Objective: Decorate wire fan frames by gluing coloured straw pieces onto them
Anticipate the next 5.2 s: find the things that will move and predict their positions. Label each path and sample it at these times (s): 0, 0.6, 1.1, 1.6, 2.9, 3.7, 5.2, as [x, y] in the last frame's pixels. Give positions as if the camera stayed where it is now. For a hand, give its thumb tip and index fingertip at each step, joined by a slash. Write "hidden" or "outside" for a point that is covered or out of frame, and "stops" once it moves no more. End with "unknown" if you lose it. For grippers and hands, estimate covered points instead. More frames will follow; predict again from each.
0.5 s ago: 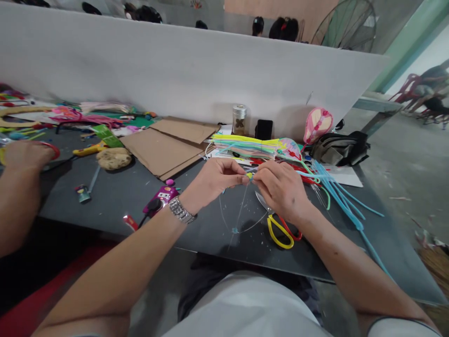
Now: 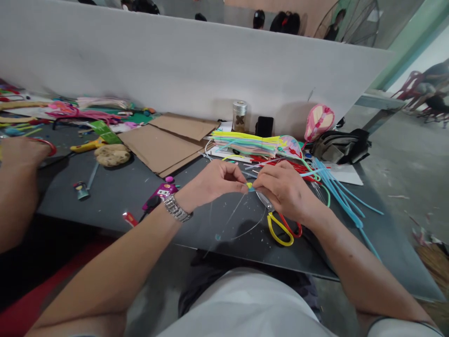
wire fan frame: [235, 212] [228, 226] [229, 230] [241, 222] [242, 224] [233, 197] [224, 225]
light blue pipe cleaner: [306, 174] hidden hidden hidden hidden [284, 199] [259, 219]
left hand: [251, 191]/[245, 187] [252, 201]/[246, 197] [252, 207]/[245, 201] [253, 205]/[245, 203] [251, 211]/[245, 209] [237, 213]/[235, 217] [221, 252]/[221, 258]
right hand: [260, 186]/[256, 192] [252, 195]/[252, 198] [253, 202]/[254, 206] [256, 199]/[257, 204] [257, 210]/[256, 211] [238, 217]/[239, 226] [234, 249]/[231, 255]

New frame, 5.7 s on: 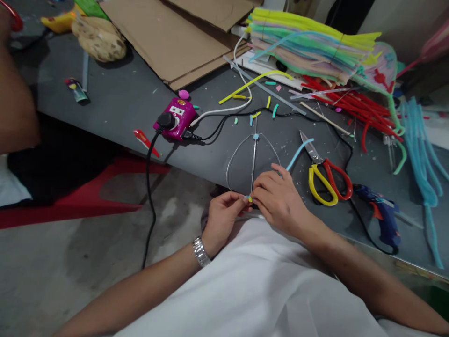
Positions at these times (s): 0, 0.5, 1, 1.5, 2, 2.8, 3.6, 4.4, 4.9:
light blue pipe cleaner: [290, 166] [289, 171] [293, 177] [283, 174] [284, 175] [286, 175] [288, 176] [289, 177] [304, 178]
right hand: [257, 195]/[255, 202] [251, 199]/[250, 203] [252, 199]/[250, 203] [258, 198]/[256, 204] [258, 200]/[253, 205] [259, 199]/[255, 207] [260, 200]/[255, 207] [259, 201]/[254, 206] [276, 199]/[270, 199]

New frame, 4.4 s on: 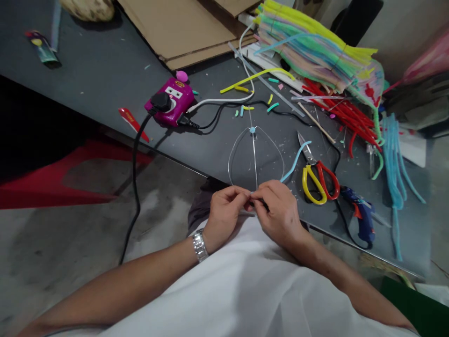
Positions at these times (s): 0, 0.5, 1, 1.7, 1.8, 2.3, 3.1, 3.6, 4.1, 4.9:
wire fan frame: [255, 161] [261, 162] [268, 163] [269, 160] [268, 160] [286, 148] [291, 155] [285, 154] [276, 162] [260, 161]
light blue pipe cleaner: [288, 175] [300, 177] [306, 177] [302, 174] [302, 174] [314, 193] [346, 182] [347, 182] [296, 196] [290, 212]
left hand: [250, 193]/[253, 200] [249, 191]/[250, 197] [259, 192]/[256, 194] [256, 193]/[263, 191] [254, 189]/[264, 188] [282, 179]/[281, 180] [285, 189]/[286, 190] [279, 187]/[279, 191] [265, 192]/[268, 201] [244, 193]/[249, 195]
right hand: [257, 197]/[251, 201] [274, 196]/[268, 195] [273, 199]/[267, 202] [286, 188]/[278, 184] [286, 187]/[278, 184] [292, 188]/[286, 187] [300, 178]/[292, 184] [297, 177]/[291, 184] [293, 191]/[291, 190] [436, 227]/[426, 231]

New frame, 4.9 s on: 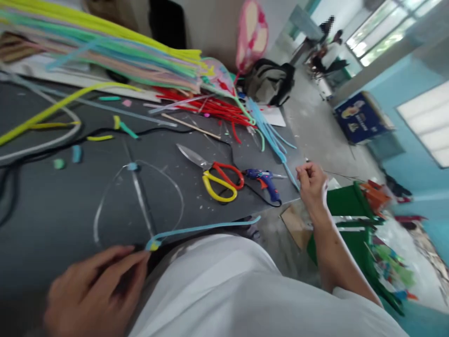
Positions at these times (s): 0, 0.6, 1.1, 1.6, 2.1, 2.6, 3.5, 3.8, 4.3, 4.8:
blue hot glue gun: [265, 181] [265, 181] [257, 190] [243, 208] [191, 230] [187, 234] [189, 233] [193, 232] stops
left hand: [137, 256]/[145, 253] [141, 254]/[147, 252] [136, 253]/[143, 256] [133, 256]/[134, 254] [133, 255]/[132, 257] stops
right hand: [298, 169]/[297, 173] [290, 176]/[289, 183] unknown

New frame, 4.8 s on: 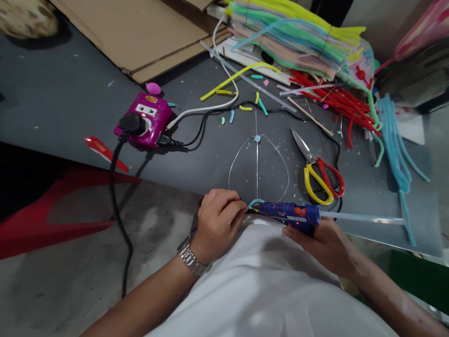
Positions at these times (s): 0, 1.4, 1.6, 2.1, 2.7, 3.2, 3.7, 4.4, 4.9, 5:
light blue pipe cleaner: [257, 201] [257, 201] [257, 201] [325, 232] [317, 218] [315, 213] stops
blue hot glue gun: [293, 214] [415, 221] [393, 210] stops
right hand: [285, 229]/[309, 247] [402, 209]/[397, 225] [401, 215]/[399, 235] [273, 212]/[272, 216] [265, 205]/[264, 211] [263, 205]/[262, 212] [262, 205]/[261, 212] [260, 206]/[260, 213] stops

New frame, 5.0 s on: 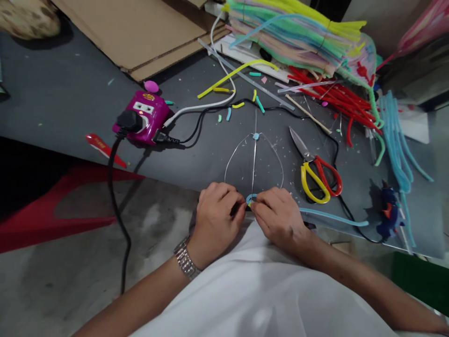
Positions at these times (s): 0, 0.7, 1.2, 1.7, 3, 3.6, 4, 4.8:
light blue pipe cleaner: [310, 212] [308, 213] [308, 215] [311, 215] [291, 212] stops
thin wooden stick: [309, 112] [309, 112] [309, 112] [309, 112] [357, 144] [297, 246] [292, 245] [290, 204]
right hand: [255, 205]/[255, 214] [254, 213]/[248, 207] [254, 214]/[248, 206] [255, 211]/[249, 204] [321, 148]/[321, 149] [257, 215]/[247, 214] [256, 214]/[246, 214] [253, 204]/[246, 208]

